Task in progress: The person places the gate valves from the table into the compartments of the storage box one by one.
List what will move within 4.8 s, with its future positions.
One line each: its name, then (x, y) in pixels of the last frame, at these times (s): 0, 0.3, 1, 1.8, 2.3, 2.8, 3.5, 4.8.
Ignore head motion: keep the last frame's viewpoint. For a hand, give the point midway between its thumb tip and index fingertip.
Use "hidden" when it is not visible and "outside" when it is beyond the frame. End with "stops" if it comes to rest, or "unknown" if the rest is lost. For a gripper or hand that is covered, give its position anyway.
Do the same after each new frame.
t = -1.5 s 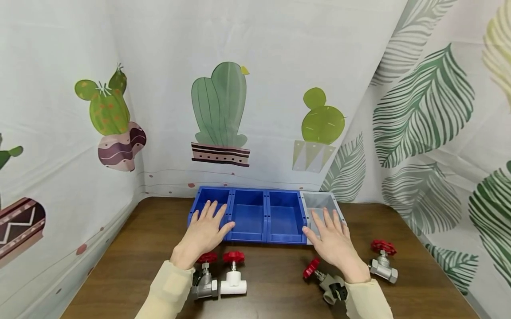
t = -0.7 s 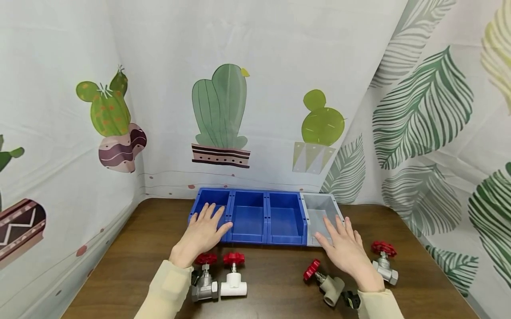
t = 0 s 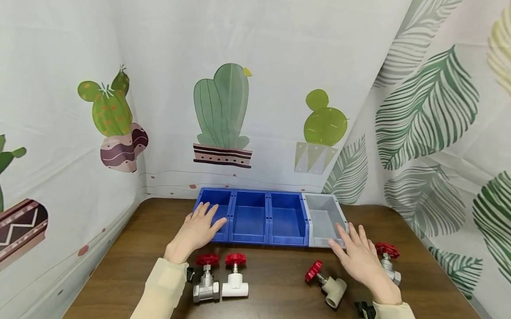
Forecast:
silver metal gate valve with red handwheel: (387, 266) (387, 266) (387, 266) (387, 266) (387, 266) (385, 264) (384, 262) (382, 255)
right hand: (336, 234) (340, 236) (355, 240) (372, 241) (384, 248) (383, 256) (381, 262) (379, 254)

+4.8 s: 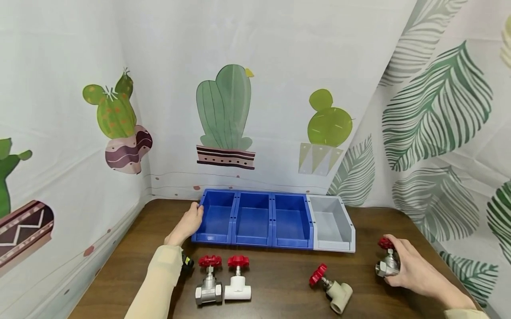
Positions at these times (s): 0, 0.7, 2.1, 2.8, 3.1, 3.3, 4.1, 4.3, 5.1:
silver metal gate valve with red handwheel: (389, 260) (370, 250) (335, 226) (332, 221) (329, 222) (327, 222) (322, 224) stops
right hand: (387, 259) (369, 247) (335, 224) (332, 219) (329, 218) (327, 218) (321, 221) stops

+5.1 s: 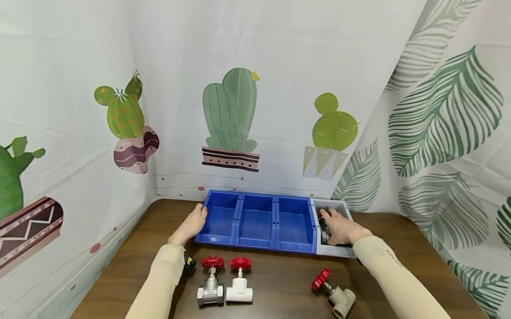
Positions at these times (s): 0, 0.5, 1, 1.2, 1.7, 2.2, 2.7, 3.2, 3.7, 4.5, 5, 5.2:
right hand: (326, 228) (324, 225) (334, 221) (337, 227) (336, 249) (332, 272) (330, 288) (329, 293) (329, 295) (330, 293) (331, 295) (334, 295)

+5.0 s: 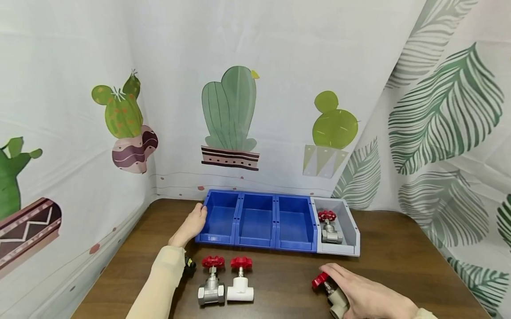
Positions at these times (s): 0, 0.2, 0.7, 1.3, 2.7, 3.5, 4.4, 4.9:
beige plastic gate valve with red handwheel: (334, 295) (333, 296) (330, 297) (321, 269) (308, 233) (297, 224) (290, 221) (290, 223)
right hand: (332, 294) (335, 294) (332, 296) (323, 268) (309, 231) (299, 223) (291, 219) (292, 221)

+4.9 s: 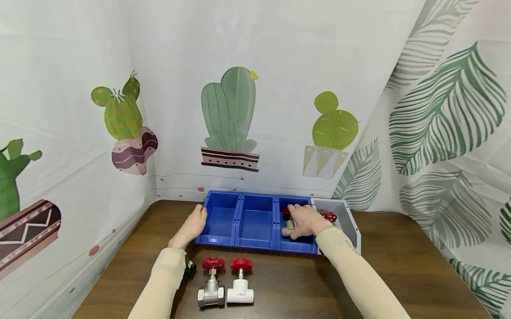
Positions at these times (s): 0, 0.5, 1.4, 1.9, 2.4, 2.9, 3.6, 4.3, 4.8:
left hand: (206, 211) (207, 211) (206, 211) (207, 212) (207, 207) (204, 207) (208, 213) (234, 243) (245, 260)
right hand: (292, 222) (291, 222) (289, 220) (302, 209) (321, 206) (342, 205) (354, 214) (355, 220) unknown

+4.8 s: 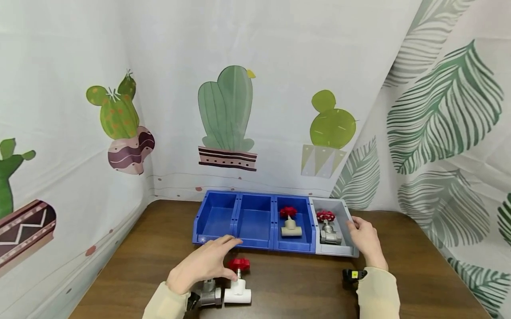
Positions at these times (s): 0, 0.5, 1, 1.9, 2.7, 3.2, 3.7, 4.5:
white plastic gate valve with red handwheel: (238, 284) (238, 284) (238, 284) (238, 284) (240, 284) (239, 284) (241, 282) (240, 261)
left hand: (242, 261) (244, 269) (243, 276) (247, 286) (244, 286) (244, 287) (246, 283) (245, 261)

